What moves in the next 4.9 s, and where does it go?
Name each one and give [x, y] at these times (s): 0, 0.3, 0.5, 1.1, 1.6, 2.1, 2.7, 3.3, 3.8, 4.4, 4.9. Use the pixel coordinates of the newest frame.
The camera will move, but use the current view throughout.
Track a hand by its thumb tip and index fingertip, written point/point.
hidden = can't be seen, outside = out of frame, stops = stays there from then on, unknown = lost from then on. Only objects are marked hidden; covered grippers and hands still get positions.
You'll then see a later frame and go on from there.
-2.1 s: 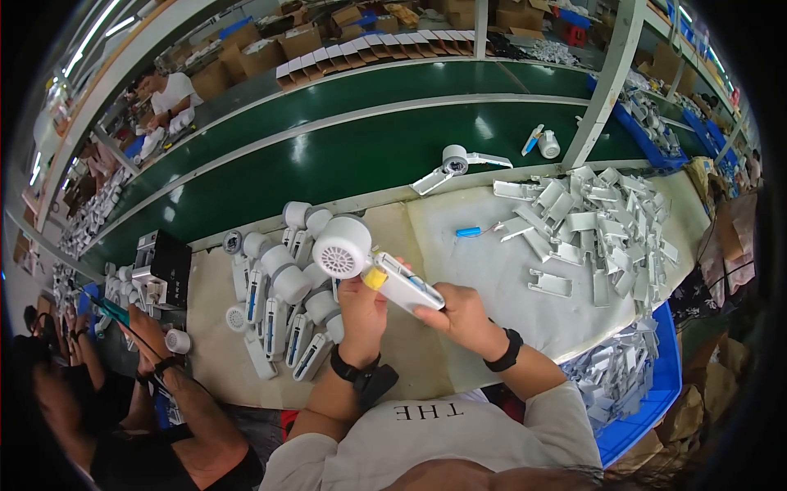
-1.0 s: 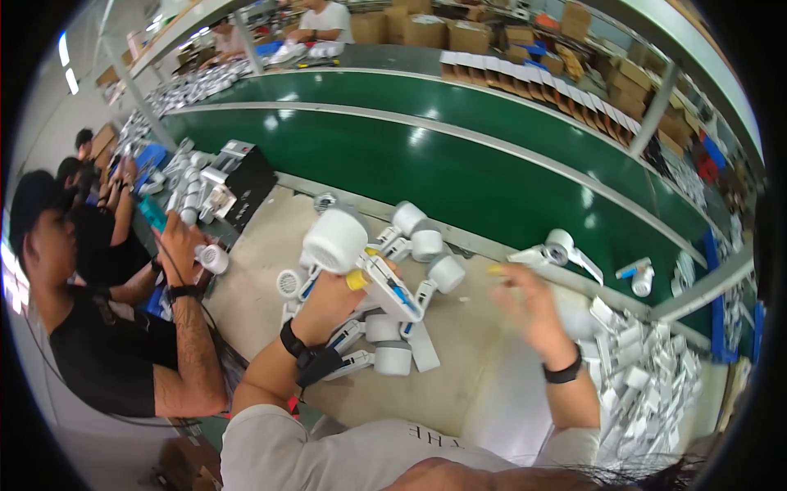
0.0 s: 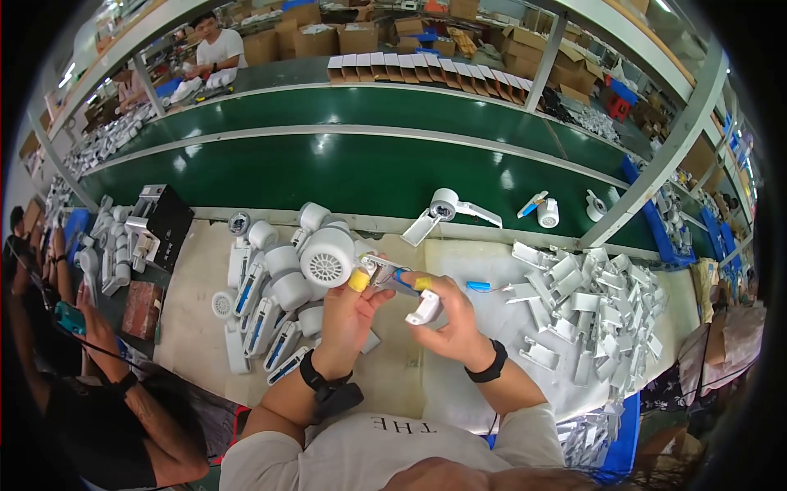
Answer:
white handheld fan: [347, 263] [346, 270] [350, 274] [361, 270] [382, 280] [435, 285] [435, 282] [436, 281] [423, 279] [427, 279] [435, 280]
white plastic handle cover: [424, 308] [411, 315] [409, 316] [428, 295] [454, 274] [476, 284] [443, 319] [451, 322] [436, 320] stops
left hand: [359, 273]/[367, 254] [368, 282]/[371, 258] [373, 286]/[371, 261] [376, 286]/[381, 266] [375, 284]/[390, 275] [412, 310]/[407, 299] [409, 297]/[406, 288] [404, 295]/[400, 284] [390, 273]/[391, 253] [394, 273]/[392, 253] [408, 281]/[401, 269]
right hand: [417, 318]/[423, 280] [404, 325]/[407, 289] [405, 327]/[406, 291] [424, 311]/[429, 271] [434, 297]/[446, 254] [458, 273]/[449, 265] [468, 276]/[440, 274] [473, 276]/[447, 274] [455, 273]/[427, 278] [456, 278]/[429, 281] [467, 280]/[438, 275]

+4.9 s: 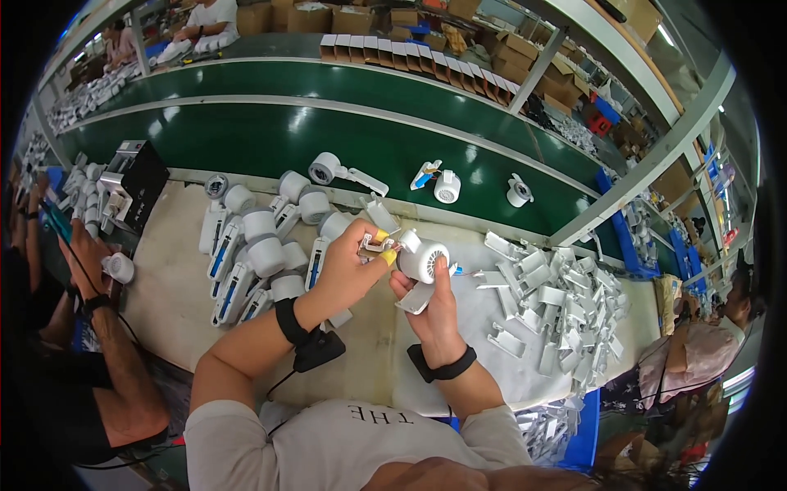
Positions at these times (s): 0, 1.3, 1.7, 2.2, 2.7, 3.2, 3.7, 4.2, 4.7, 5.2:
white handheld fan: [413, 257] [389, 261] [384, 248] [274, 247] [284, 234] [473, 281] [512, 279] [478, 244] [468, 254] [464, 254]
white plastic handle cover: [416, 297] [408, 305] [395, 286] [317, 269] [320, 268] [428, 295] [503, 310] [480, 288] [468, 297] [453, 298]
white handheld fan: [328, 169] [328, 169] [328, 169] [328, 169] [328, 169] [328, 169] [290, 163] [287, 145] stops
left hand: [388, 255]/[382, 242] [360, 246]/[356, 225] [358, 260]/[351, 241] [243, 243]/[239, 237] [253, 255]/[251, 242] [275, 190]/[279, 181] [282, 152]/[296, 141] [444, 254]/[454, 234] [435, 239]/[436, 229] [442, 231]/[448, 218]
right hand: [444, 259]/[415, 253] [419, 261]/[393, 263] [410, 243]/[384, 243] [303, 223]/[288, 238] [320, 213]/[298, 223] [504, 271]/[488, 275] [532, 291]/[511, 275] [504, 255]/[479, 245] [488, 263]/[476, 252] [483, 269]/[462, 259]

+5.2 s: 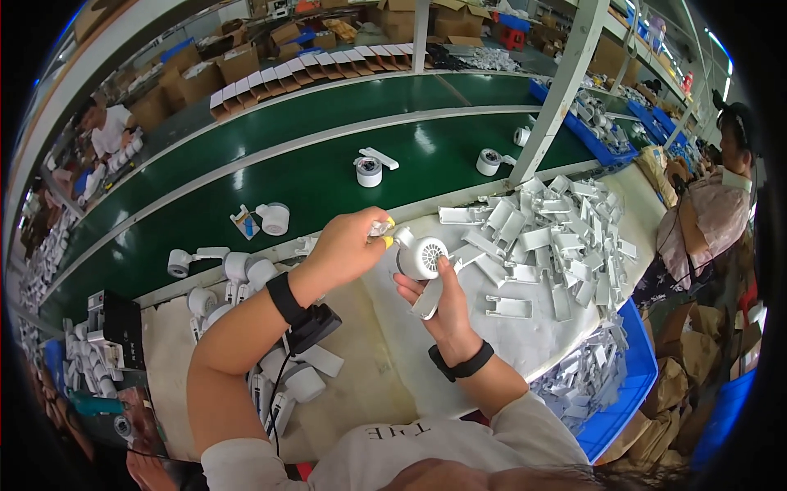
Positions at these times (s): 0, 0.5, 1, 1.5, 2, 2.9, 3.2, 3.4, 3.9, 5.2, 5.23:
white handheld fan: [416, 253] [396, 262] [500, 263] [586, 260] [585, 261] [639, 246] [632, 231] [631, 232] [670, 219] hidden hidden
white plastic handle cover: [429, 298] [420, 298] [509, 301] [571, 295] [568, 294] [628, 255] [633, 248] [636, 244] [671, 351] [449, 327] [452, 326]
white handheld fan: [183, 261] [183, 261] [175, 263] hidden hidden hidden hidden hidden hidden [362, 278] [362, 278]
white handheld fan: [268, 220] [268, 220] [268, 220] [268, 220] [263, 213] [251, 225] [247, 226] [254, 220] [392, 169] [422, 321] [428, 319]
white handheld fan: [370, 168] [370, 168] [370, 168] [370, 168] [370, 168] [370, 168] [370, 168] [370, 168] [370, 168] [281, 186] [283, 186]
left hand: [383, 242]/[383, 225] [364, 244]/[363, 226] [197, 267]/[199, 243] [186, 253]/[186, 254] [235, 212]/[240, 208] [213, 228]/[213, 227] [207, 232]/[207, 231] [208, 227]/[206, 225] [234, 163]/[240, 153] [290, 201]/[280, 177] [279, 195]/[265, 167]
right hand: [444, 257]/[421, 254] [428, 257]/[402, 263] [527, 262]/[497, 262] [599, 274]/[579, 256] [595, 275]/[576, 257] [649, 254]/[641, 245] [647, 246]/[636, 246] [654, 239]/[643, 238] [648, 382]/[640, 357] [457, 365]/[440, 320] [452, 359]/[443, 314]

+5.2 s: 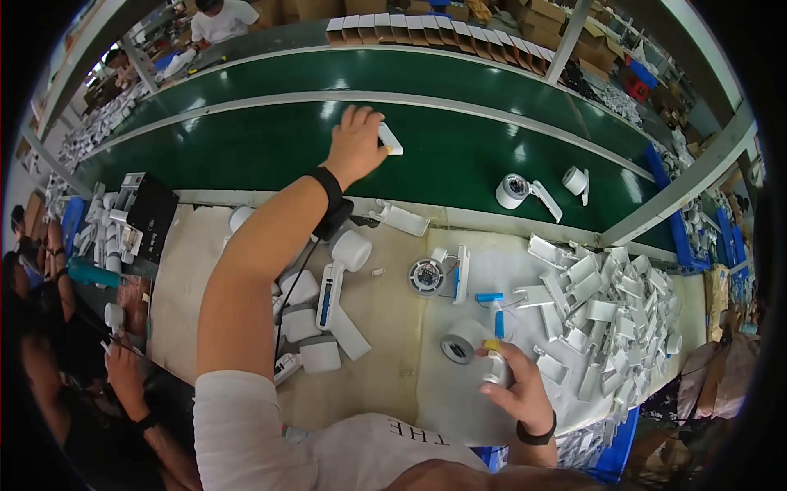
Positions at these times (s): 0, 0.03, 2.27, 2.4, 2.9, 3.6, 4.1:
white handheld fan: [381, 137] [383, 138] [460, 343] [462, 337] [464, 337] [458, 329] [429, 332]
left hand: [386, 157]/[385, 129] [376, 147]/[372, 111] [413, 362]/[426, 361] [413, 361]/[425, 357] [422, 366]/[422, 351] [420, 357]/[428, 340] [418, 357]/[418, 346]
right hand: [482, 407]/[491, 358] [478, 397]/[493, 350] [474, 373]/[481, 311] [468, 368]/[490, 303] [461, 378]/[483, 316] [463, 368]/[469, 316] [454, 372]/[453, 317]

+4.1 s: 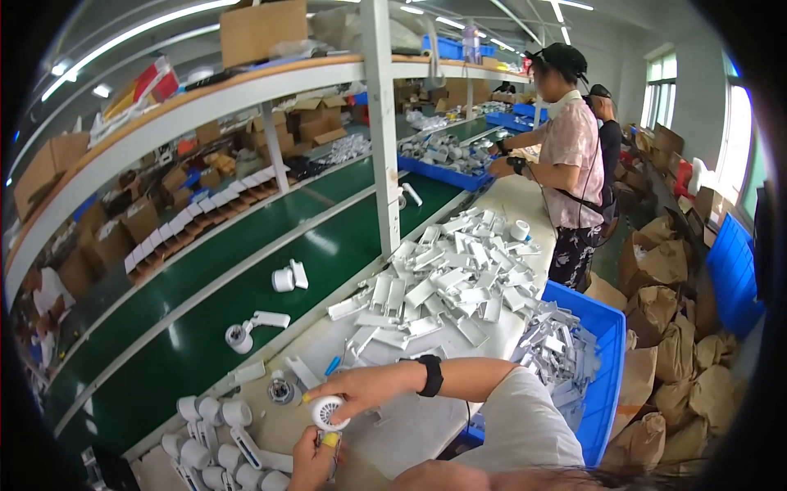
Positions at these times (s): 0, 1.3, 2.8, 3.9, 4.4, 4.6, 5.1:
white handheld fan: [328, 419] [312, 430] [326, 430] [343, 434] [298, 420] [290, 421] [311, 415]
white handheld fan: [243, 335] [226, 348] [334, 329] stops
white handheld fan: [289, 277] [289, 277] [289, 277] [253, 321] [300, 360] [318, 358] [318, 358]
left hand: [335, 437]/[330, 432] [312, 436]/[324, 436] [325, 438]/[332, 435] [344, 446]/[349, 438] [312, 427]/[317, 417] [303, 426]/[306, 415] [322, 426]/[324, 414]
right hand: [338, 421]/[309, 395] [261, 348]/[245, 325] [277, 297]/[266, 272] [242, 344]/[232, 333] [307, 370]/[282, 350] [337, 403]/[318, 380] [334, 424]/[318, 384]

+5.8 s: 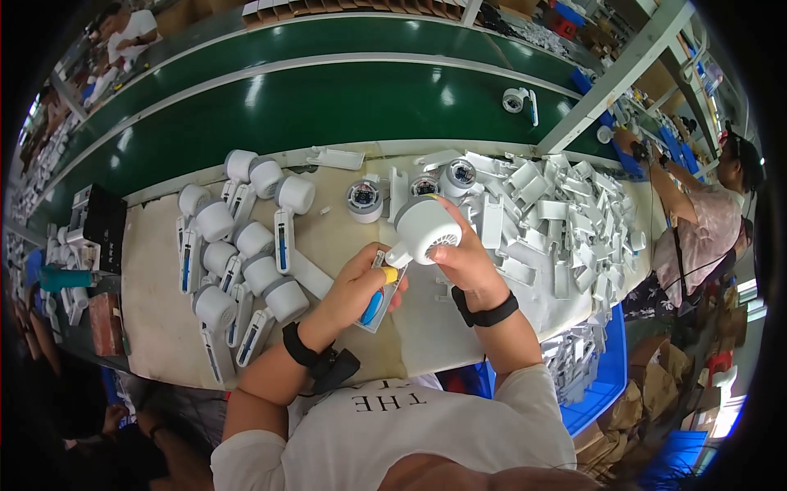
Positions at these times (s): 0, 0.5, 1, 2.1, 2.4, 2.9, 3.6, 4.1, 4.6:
white plastic handle cover: [459, 291] [459, 291] [459, 291] [468, 267] [397, 270] [376, 260] [391, 273] hidden hidden
white handheld fan: [417, 241] [417, 241] [397, 239] [353, 241] [348, 241] [338, 234] [345, 231] [131, 252] hidden
white handheld fan: [518, 101] [518, 101] [518, 101] [518, 101] [518, 101] [518, 101] [518, 101] [518, 101] [473, 82]
left hand: [389, 273]/[397, 264] [399, 280]/[396, 267] [394, 276]/[389, 265] [367, 254]/[373, 236] [362, 254]/[366, 237] [355, 251]/[352, 232] [359, 254]/[364, 235] [133, 268]/[126, 263] [125, 257]/[107, 230]
right hand: [431, 255]/[421, 200] [432, 261]/[418, 199] [398, 264]/[400, 200] [466, 285]/[476, 251] [403, 292]/[407, 248] [373, 276]/[390, 224] [391, 306]/[394, 292] [474, 140]/[477, 126] [460, 94]/[461, 96]

